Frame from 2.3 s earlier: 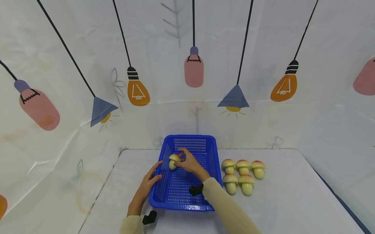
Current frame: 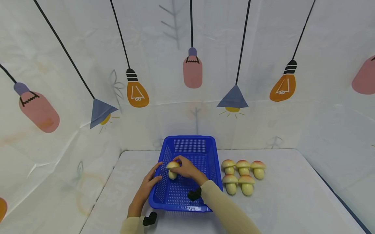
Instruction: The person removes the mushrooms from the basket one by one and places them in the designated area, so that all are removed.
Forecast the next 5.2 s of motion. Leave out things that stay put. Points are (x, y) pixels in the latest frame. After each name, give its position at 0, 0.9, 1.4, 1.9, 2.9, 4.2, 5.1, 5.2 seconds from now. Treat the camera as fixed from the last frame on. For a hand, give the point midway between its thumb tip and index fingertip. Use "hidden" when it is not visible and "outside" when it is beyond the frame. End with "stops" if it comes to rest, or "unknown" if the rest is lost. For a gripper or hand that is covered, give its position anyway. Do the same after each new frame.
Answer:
toy mushroom with a red-yellow cap: (173, 170) (177, 167) (178, 165) (181, 167) (197, 170) (235, 174) (252, 179) (253, 179)
right hand: (171, 168) (174, 165) (177, 164) (181, 164) (199, 168) (240, 171) (257, 176) (259, 176)

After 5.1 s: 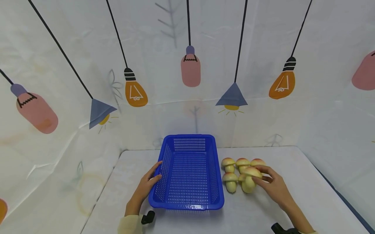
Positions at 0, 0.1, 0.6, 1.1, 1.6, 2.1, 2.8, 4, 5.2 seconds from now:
toy mushroom with a red-yellow cap: (251, 177) (253, 177) (263, 178) (267, 181) (265, 183) (264, 183) (263, 183) (263, 183) (265, 189)
left hand: (161, 170) (160, 170) (161, 169) (161, 169) (161, 169) (160, 170) (160, 170) (156, 168) (143, 165)
right hand: (257, 174) (259, 175) (268, 177) (272, 179) (270, 181) (269, 181) (269, 180) (270, 179) (249, 157)

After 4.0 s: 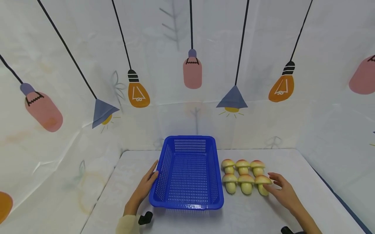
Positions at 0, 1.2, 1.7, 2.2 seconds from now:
left hand: (157, 168) (144, 165) (144, 164) (149, 162)
right hand: (269, 181) (248, 158) (245, 157) unknown

